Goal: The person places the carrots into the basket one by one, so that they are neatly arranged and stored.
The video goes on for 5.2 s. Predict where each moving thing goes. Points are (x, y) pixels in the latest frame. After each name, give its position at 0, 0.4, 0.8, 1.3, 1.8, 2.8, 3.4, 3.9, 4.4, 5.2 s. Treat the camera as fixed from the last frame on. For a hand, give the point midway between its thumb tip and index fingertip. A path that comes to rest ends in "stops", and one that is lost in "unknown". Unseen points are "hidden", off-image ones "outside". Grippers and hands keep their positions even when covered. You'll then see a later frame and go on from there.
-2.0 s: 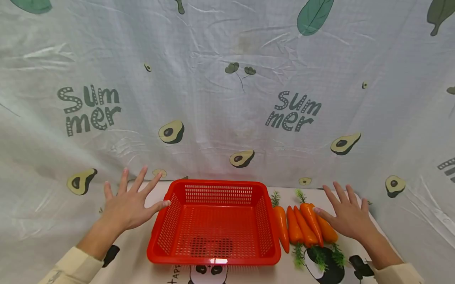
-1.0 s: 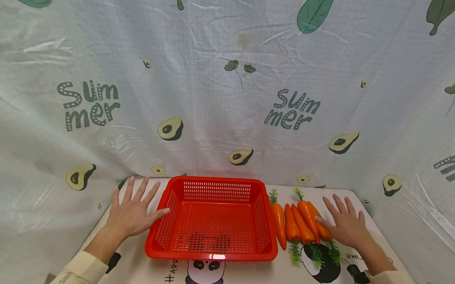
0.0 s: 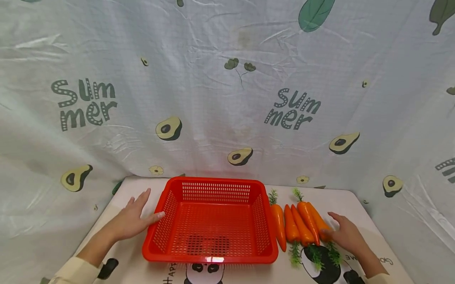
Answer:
orange toy carrot with green leaves: (320, 224) (320, 224) (319, 223) (320, 220) (318, 215) (300, 204) (288, 196) (278, 193) (267, 190) (252, 191)
left hand: (153, 202) (153, 208) (157, 213) stops
right hand: (321, 222) (320, 227) (320, 230) (323, 227) (321, 221) (305, 211) (294, 205) (284, 201) (272, 197) (257, 195)

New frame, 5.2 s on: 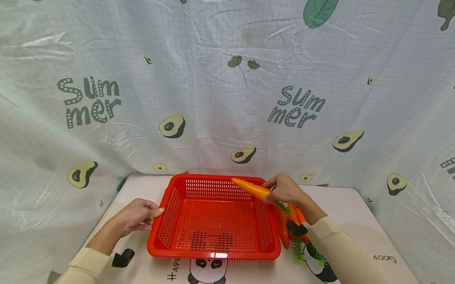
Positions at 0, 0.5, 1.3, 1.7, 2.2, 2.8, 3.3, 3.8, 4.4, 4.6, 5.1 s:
orange toy carrot with green leaves: (255, 190) (243, 191) (223, 197) (217, 200) stops
right hand: (260, 194) (249, 194) (227, 200) (222, 203) (220, 202) (222, 202) (233, 190) (271, 180) (306, 203) (307, 209) (309, 210)

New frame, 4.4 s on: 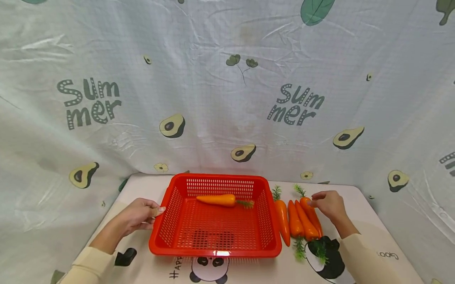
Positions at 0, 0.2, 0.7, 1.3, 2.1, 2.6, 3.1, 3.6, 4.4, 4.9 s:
orange toy carrot with green leaves: (312, 215) (312, 215) (314, 214) (314, 206) (303, 196) (296, 192) (288, 190) (279, 189) (261, 187) (247, 188)
right hand: (307, 200) (307, 207) (310, 207) (310, 199) (299, 189) (291, 186) (281, 184) (272, 184) (254, 182) (240, 184)

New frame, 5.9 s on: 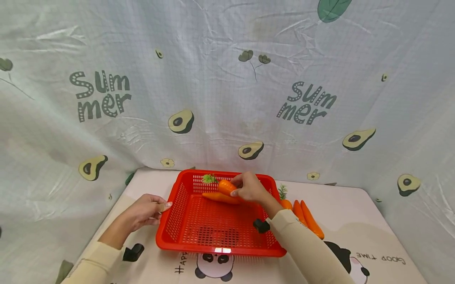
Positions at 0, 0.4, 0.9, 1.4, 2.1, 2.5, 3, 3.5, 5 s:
orange toy carrot with green leaves: (235, 191) (229, 193) (227, 196) (223, 199) (221, 209) stops
right hand: (226, 188) (222, 190) (219, 195) (216, 198) (218, 201) (224, 192) (249, 188) (284, 201) (311, 218)

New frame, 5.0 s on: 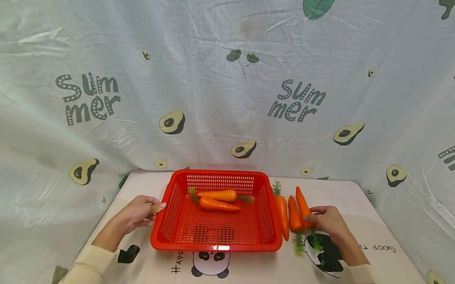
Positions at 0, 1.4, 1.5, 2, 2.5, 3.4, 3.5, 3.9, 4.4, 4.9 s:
orange toy carrot with green leaves: (304, 209) (276, 194) (273, 194) (266, 192) (256, 189) (243, 189) (241, 190) (236, 193) (229, 198) (224, 204)
right hand: (304, 213) (277, 200) (275, 200) (267, 197) (260, 196) (249, 197) (248, 197) (242, 199) (236, 202) (231, 205)

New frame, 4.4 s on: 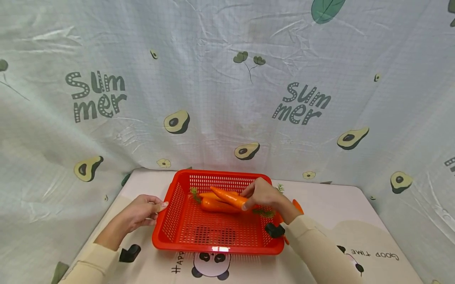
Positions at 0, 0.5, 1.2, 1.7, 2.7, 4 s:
orange toy carrot with green leaves: (231, 199) (226, 205) (224, 209) (221, 213) stops
right hand: (238, 203) (233, 206) (231, 210) (229, 212) (230, 214) (288, 202)

